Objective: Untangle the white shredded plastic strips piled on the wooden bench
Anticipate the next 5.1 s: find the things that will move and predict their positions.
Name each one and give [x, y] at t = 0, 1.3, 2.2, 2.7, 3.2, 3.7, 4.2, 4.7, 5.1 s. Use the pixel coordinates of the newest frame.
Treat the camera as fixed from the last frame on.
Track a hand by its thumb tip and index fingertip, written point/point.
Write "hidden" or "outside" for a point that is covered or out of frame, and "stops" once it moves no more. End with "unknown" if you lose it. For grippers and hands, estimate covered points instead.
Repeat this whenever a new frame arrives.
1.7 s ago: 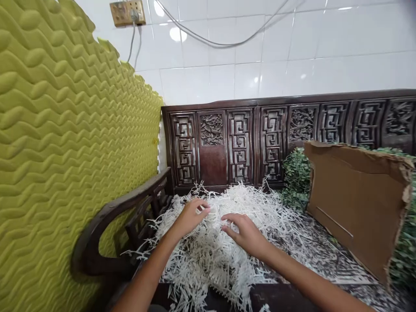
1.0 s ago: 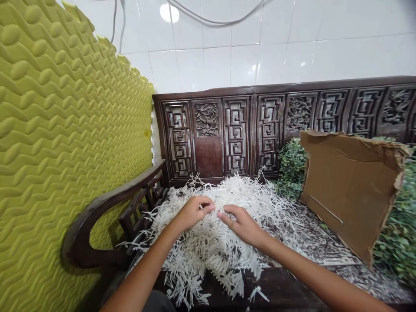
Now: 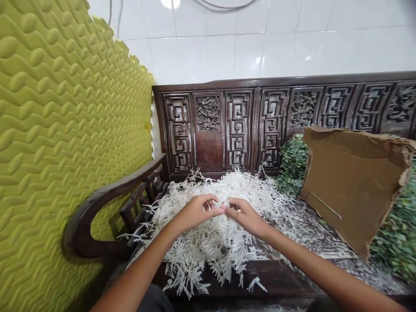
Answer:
tangled bunch of white plastic strips: [214, 231] [214, 236] [212, 234] [205, 232] [211, 232] [206, 229] [207, 233] [206, 232] [213, 232]
left hand: [223, 210]/[221, 205] [226, 208]/[223, 206] [220, 207]/[217, 209] [192, 192]/[192, 199] [213, 206]/[212, 208] [202, 195]/[201, 195] [212, 205]/[206, 210] [194, 197]/[188, 203] [215, 207]/[214, 211]
right hand: [222, 206]/[232, 215] [217, 212]/[224, 220] [219, 210]/[219, 211] [212, 215]/[215, 226] [218, 212]/[220, 222] [214, 221]/[222, 233] [218, 223]/[230, 236] [217, 224]/[231, 237] [228, 210]/[223, 214]

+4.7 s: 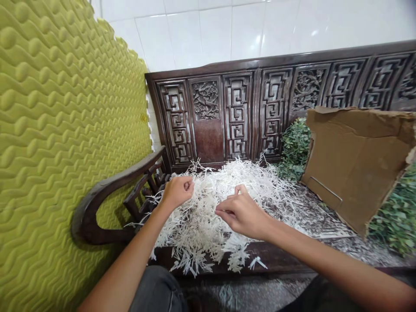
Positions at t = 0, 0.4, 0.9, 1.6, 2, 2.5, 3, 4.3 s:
tangled bunch of white plastic strips: [207, 218] [214, 218] [216, 219] [214, 216] [216, 220] [212, 219] [213, 220] [217, 213]
left hand: [194, 186]/[189, 193] [215, 194]/[214, 198] [223, 198]/[220, 203] [194, 195]/[193, 193] [223, 204]/[221, 203] [211, 204]/[206, 205] [210, 206]/[206, 205] [220, 211]/[218, 201]
right hand: [217, 210]/[231, 222] [227, 197]/[223, 201] [221, 197]/[220, 201] [226, 197]/[228, 203] [223, 197]/[224, 203] [217, 200]/[219, 206] [217, 202]/[215, 200] [227, 189]/[224, 188]

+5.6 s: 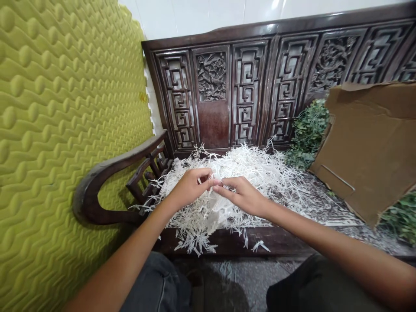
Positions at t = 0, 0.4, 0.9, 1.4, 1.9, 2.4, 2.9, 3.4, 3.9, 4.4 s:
tangled bunch of white plastic strips: [212, 201] [206, 207] [213, 211] [206, 206] [226, 208] [211, 206] [219, 207] [210, 204] [208, 200] [217, 197]
left hand: [220, 180]/[211, 188] [185, 166]/[181, 162] [215, 177]/[207, 187] [192, 159]/[187, 168] [229, 180]/[228, 185] [196, 168]/[199, 167] [218, 200]/[220, 180] [207, 182]/[205, 183] [201, 165]/[197, 171] [218, 176]/[213, 176]
right hand: [216, 187]/[218, 198] [205, 215]/[219, 229] [214, 190]/[228, 204] [210, 216]/[230, 235] [236, 180]/[240, 195] [212, 213]/[224, 229] [228, 175]/[228, 188] [227, 186]/[230, 181] [222, 192]/[226, 199] [230, 178]/[231, 184]

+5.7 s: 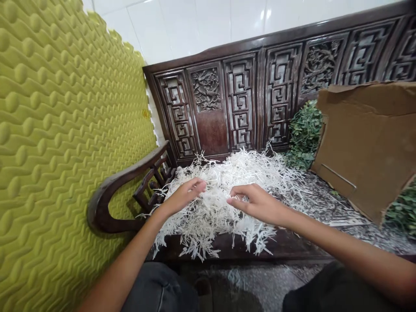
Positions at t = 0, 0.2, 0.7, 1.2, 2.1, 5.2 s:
tangled bunch of white plastic strips: [217, 208] [219, 213] [208, 209] [217, 209] [217, 208] [215, 216]
left hand: [205, 186]/[208, 186] [224, 208]/[222, 204] [180, 169]/[184, 176] [216, 197]/[218, 191] [203, 185]/[204, 179] [221, 197]/[217, 198]
right hand: [230, 200]/[235, 208] [228, 200]/[233, 207] [212, 228]/[233, 241] [231, 193]/[241, 202] [228, 212]/[244, 225] unknown

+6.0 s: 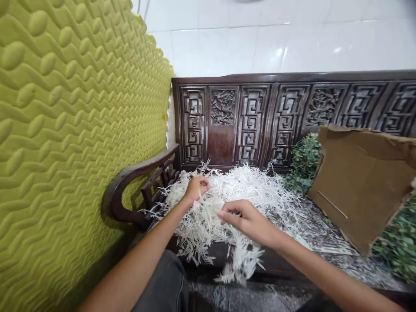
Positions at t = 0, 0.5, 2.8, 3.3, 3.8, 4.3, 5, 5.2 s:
tangled bunch of white plastic strips: [218, 217] [223, 217] [221, 203] [222, 209] [221, 209] [221, 207] [218, 214] [217, 215]
left hand: [212, 186]/[212, 186] [223, 186]/[228, 190] [203, 179]/[203, 178] [214, 182]/[216, 183] [226, 196]/[222, 190] [218, 200]/[219, 189] [221, 189]/[217, 196] [223, 191]/[219, 196]
right hand: [218, 216]/[231, 230] [234, 201]/[241, 210] unknown

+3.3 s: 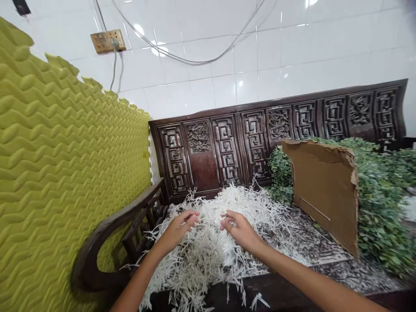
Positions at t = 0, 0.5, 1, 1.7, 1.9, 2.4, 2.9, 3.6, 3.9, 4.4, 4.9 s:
tangled bunch of white plastic strips: [209, 244] [205, 248] [205, 245] [202, 253] [201, 255] [196, 267] [190, 277] [189, 279] [199, 254] [197, 251] [195, 257]
left hand: [196, 216]/[201, 216] [207, 230]/[205, 223] [200, 238]/[202, 223] [201, 225]/[200, 232] [203, 226]/[202, 231] [204, 237]/[201, 237] [196, 249]/[191, 257] [180, 250]/[180, 259] [191, 217]/[185, 229] [208, 226]/[204, 236] [206, 226]/[202, 235]
right hand: [221, 219]/[220, 220] [214, 219]/[215, 231] [219, 212]/[218, 216] [225, 225]/[223, 205] [215, 222]/[211, 204] [197, 244]/[205, 249] [197, 257]/[203, 265] [207, 271]/[211, 277] [213, 236]/[213, 223] [205, 248]/[204, 227] [197, 240]/[204, 257]

